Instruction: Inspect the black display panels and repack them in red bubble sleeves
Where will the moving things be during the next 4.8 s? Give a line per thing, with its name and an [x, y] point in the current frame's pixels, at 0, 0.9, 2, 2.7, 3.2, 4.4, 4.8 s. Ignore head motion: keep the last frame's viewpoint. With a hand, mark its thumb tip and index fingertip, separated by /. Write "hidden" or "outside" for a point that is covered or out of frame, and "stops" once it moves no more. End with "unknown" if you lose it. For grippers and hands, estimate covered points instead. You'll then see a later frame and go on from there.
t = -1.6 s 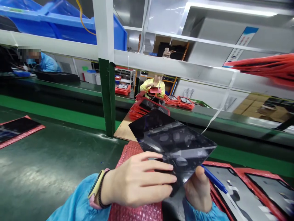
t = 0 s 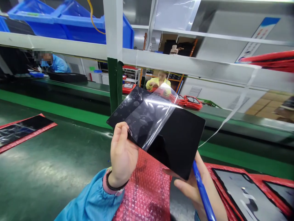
black display panel with clear film: [157, 130] [162, 135] [151, 145] [160, 164] [160, 164] [189, 174] [192, 177]
blue pen: [203, 192] [225, 200] [229, 213] [228, 206] [199, 200] hidden [270, 202]
left hand: [124, 126]/[127, 127] [126, 122]/[127, 122] [119, 120]/[120, 124] [130, 127]/[136, 135] [135, 133]/[141, 140] [156, 165]/[161, 146] [164, 176]/[138, 138]
right hand: [176, 177]/[185, 139] [188, 167]/[187, 146] [193, 179]/[182, 165] [191, 168]/[182, 154] [170, 175]/[178, 147] [203, 180]/[215, 197] [221, 171]/[249, 187]

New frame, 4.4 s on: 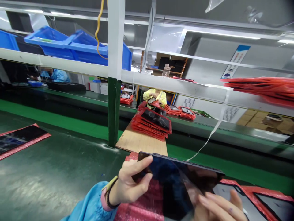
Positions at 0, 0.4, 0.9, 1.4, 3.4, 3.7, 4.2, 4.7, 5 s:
black display panel with clear film: [177, 184] [178, 186] [174, 188] [175, 188] [167, 198] [149, 203] [132, 211] [131, 214] [130, 219]
red bubble sleeve: [142, 203] [142, 203] [142, 203] [142, 203] [142, 203] [142, 203] [142, 203] [142, 203] outside
blue pen: hidden [242, 206] [215, 189] [214, 185] hidden [200, 173] [185, 173] [177, 203] [157, 210]
left hand: [148, 176]/[151, 157] [155, 187]/[132, 149] [163, 206]/[149, 164] [161, 207]/[163, 167] [151, 147]/[154, 138] [139, 149]/[143, 142] [136, 159]/[139, 160] [123, 180]/[120, 179] [126, 189]/[122, 184]
right hand: [192, 191]/[201, 206] [205, 180]/[226, 193] [197, 170]/[210, 172] [196, 169]/[208, 169] unknown

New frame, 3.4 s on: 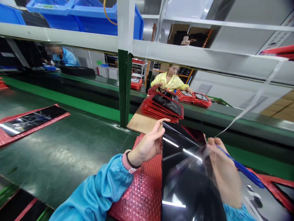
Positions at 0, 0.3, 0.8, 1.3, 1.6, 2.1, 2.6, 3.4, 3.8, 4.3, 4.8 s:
black display panel with clear film: [188, 175] [163, 177] [146, 181] [145, 183] [145, 187] [122, 180] [102, 154] [100, 152] stops
black display panel with clear film: hidden hidden hidden hidden hidden [147, 176] [147, 176] [147, 176] [148, 176] [150, 174] [156, 174]
red bubble sleeve: [142, 187] [142, 187] [142, 187] [142, 187] [148, 197] [124, 188] [101, 160] [97, 156] stops
blue pen: hidden [215, 157] [195, 156] [187, 180] [167, 183] [198, 191] [183, 200] [190, 197] [196, 198] [201, 199] [228, 210]
left hand: [166, 128]/[169, 120] [151, 129]/[155, 124] [147, 139]/[150, 140] [136, 155]/[133, 154] [139, 163]/[134, 159] [121, 157]/[123, 154] [100, 145]/[100, 145] [133, 164]/[134, 158] [136, 158]/[135, 150] [147, 166]/[149, 154] [150, 160]/[152, 143]

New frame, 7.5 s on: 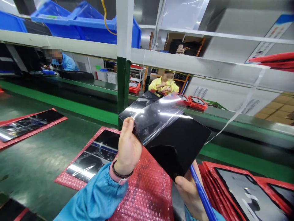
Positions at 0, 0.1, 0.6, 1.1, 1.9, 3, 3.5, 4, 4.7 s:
black display panel with clear film: [165, 134] [166, 134] [166, 135] [158, 141] [164, 150] [173, 156] [190, 163] [206, 177] [194, 175]
blue pen: [202, 193] [199, 194] [203, 195] [225, 200] [238, 203] [215, 206] outside [266, 210] [250, 186]
left hand: [131, 119]/[133, 120] [131, 119]/[132, 120] [130, 119]/[131, 118] [128, 117]/[128, 118] [133, 120]/[137, 124] [150, 138]/[154, 132] [162, 154]/[177, 153] [178, 177]/[165, 140] [179, 180]/[179, 145]
right hand: [177, 171]/[181, 142] [173, 177]/[179, 142] [176, 175]/[183, 145] [195, 173]/[203, 152] [199, 168]/[195, 150] [184, 184]/[214, 172] [210, 176]/[224, 191] [229, 171]/[265, 190] [218, 159]/[236, 157]

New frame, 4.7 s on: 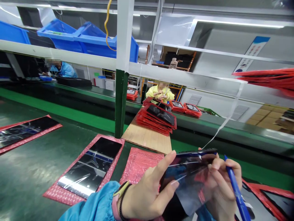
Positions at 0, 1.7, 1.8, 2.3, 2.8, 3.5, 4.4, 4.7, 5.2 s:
black display panel with clear film: [187, 181] [174, 182] [175, 186] [153, 201] [140, 199] [140, 204] [107, 178] [86, 169] [89, 167]
red bubble sleeve: [140, 169] [140, 169] [140, 169] [140, 169] [140, 169] [142, 216] [107, 185] [86, 174] [90, 172]
blue pen: [237, 190] hidden [222, 178] [205, 174] [188, 171] [165, 211] [175, 210] [179, 215] [175, 214]
left hand: [173, 187]/[172, 151] [159, 156]/[157, 130] [159, 150]/[158, 130] [146, 162]/[144, 140] [137, 162]/[136, 148] [128, 176]/[125, 172] [108, 160]/[111, 152] [89, 154]/[92, 147] [117, 167]/[120, 160]

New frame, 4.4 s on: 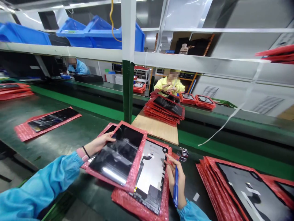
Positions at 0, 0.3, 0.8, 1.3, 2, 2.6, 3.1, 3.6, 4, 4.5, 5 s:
black display panel with clear film: [118, 153] [101, 147] [103, 144] stops
black display panel with clear film: [149, 175] [149, 175] [149, 175] [149, 175] [149, 171] [181, 147] [185, 130] [193, 131] [181, 135] [161, 118] [157, 125]
red bubble sleeve: [118, 158] [102, 151] [104, 146] stops
blue pen: [176, 186] [180, 189] [176, 188] [169, 186] [186, 178] [227, 162] [227, 161] [232, 170] [223, 169] [192, 167] [209, 175]
left hand: [118, 142]/[121, 136] [103, 137]/[105, 132] [126, 148]/[129, 143] [134, 157]/[136, 150] [148, 163]/[149, 157] [160, 146]/[172, 145] [172, 165]/[183, 172] [160, 127]/[159, 131] [149, 117]/[149, 117] [133, 112]/[133, 111] [132, 109]/[132, 111]
right hand: [167, 166]/[168, 160] [171, 164]/[167, 159] [152, 176]/[158, 187] [151, 179]/[160, 188] [175, 162]/[173, 166] [218, 147]/[189, 142] [214, 149]/[195, 144] [222, 158]/[202, 141] [215, 158]/[190, 139] [171, 160]/[176, 134] [177, 153]/[178, 147]

